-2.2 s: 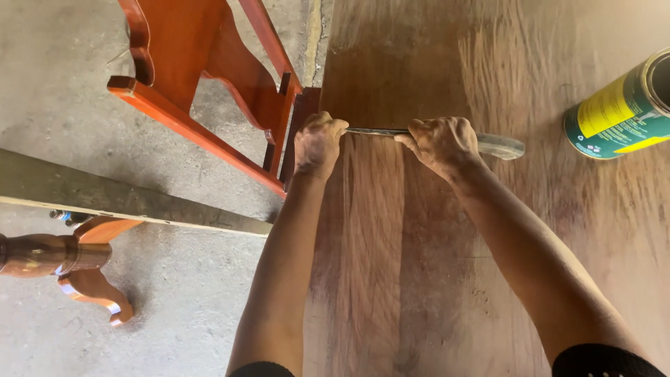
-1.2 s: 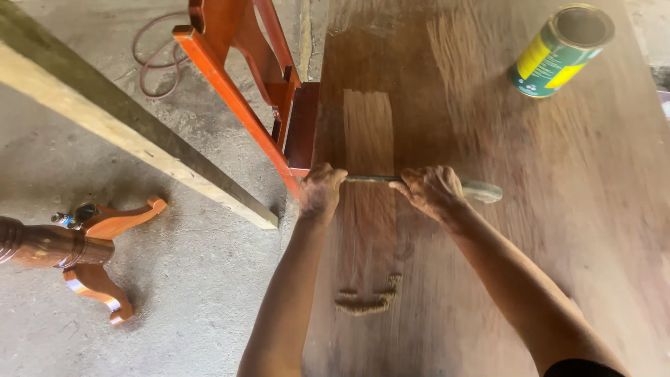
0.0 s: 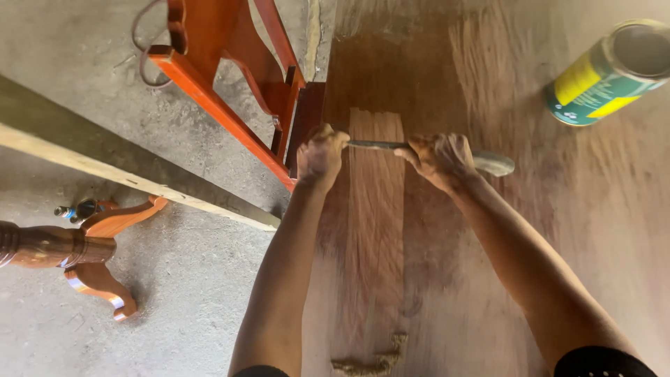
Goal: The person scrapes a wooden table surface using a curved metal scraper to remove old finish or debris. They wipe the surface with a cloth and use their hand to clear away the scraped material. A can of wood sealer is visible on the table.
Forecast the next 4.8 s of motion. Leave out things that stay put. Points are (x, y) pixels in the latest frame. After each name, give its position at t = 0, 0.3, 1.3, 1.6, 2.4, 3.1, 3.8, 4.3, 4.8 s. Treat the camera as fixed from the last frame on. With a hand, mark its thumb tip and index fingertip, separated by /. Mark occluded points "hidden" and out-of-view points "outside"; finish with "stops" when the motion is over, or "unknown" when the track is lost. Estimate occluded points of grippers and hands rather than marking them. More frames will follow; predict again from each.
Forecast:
left hand: (346, 140)/(345, 141) (339, 135)/(337, 134) (328, 200)/(331, 200) (318, 285)/(322, 284) (321, 194)/(324, 194) (328, 142)/(328, 139) (326, 206)/(328, 204) (299, 334)/(304, 337) (345, 154)/(345, 153)
right hand: (396, 151)/(418, 152) (389, 141)/(411, 144) (381, 217)/(407, 220) (375, 305)/(401, 303) (377, 210)/(401, 211) (380, 150)/(406, 150) (379, 221)/(405, 225) (367, 359)/(394, 355) (400, 163)/(421, 163)

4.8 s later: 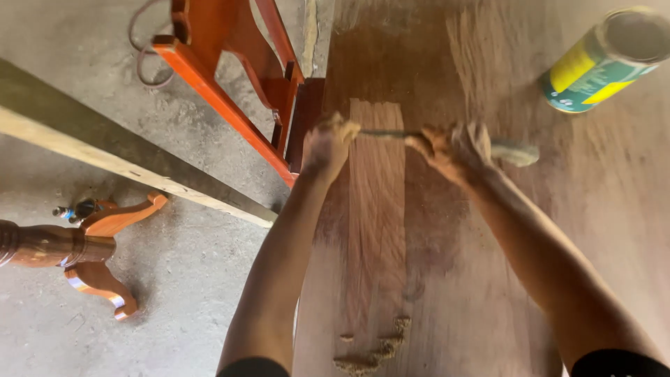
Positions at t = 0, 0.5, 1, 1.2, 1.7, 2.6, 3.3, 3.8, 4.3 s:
left hand: (357, 131)/(357, 131) (357, 111)/(364, 116) (328, 118)/(327, 126) (321, 104)/(322, 108) (320, 112)/(321, 113) (305, 240)/(312, 241) (320, 183)/(321, 185) (319, 96)/(319, 96) (307, 125)/(306, 128)
right hand: (409, 142)/(428, 144) (415, 123)/(447, 123) (384, 121)/(408, 123) (372, 115)/(396, 114) (372, 126)/(397, 132) (360, 260)/(382, 258) (389, 197)/(407, 194) (369, 103)/(387, 101) (361, 140)/(383, 143)

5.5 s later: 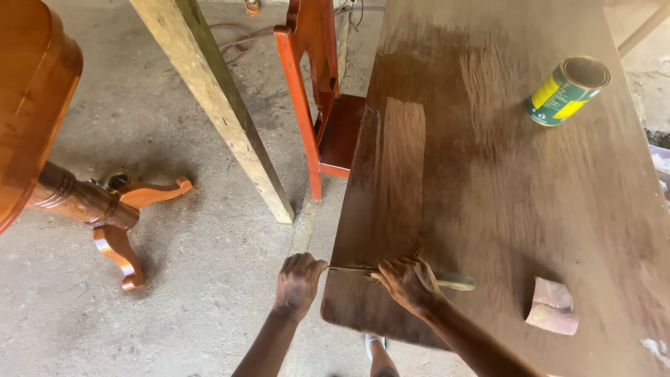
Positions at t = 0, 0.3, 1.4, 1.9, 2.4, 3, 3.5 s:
left hand: (323, 264)/(324, 265) (348, 150)/(349, 155) (350, 128)/(349, 128) (339, 205)/(338, 204) (330, 243)/(330, 242) (364, 102)/(362, 104) (359, 137)/(358, 139)
right hand: (374, 273)/(386, 268) (393, 168)/(408, 172) (392, 139)/(408, 142) (383, 219)/(399, 221) (383, 249)/(396, 247) (402, 110)/(418, 112) (400, 146)/(416, 150)

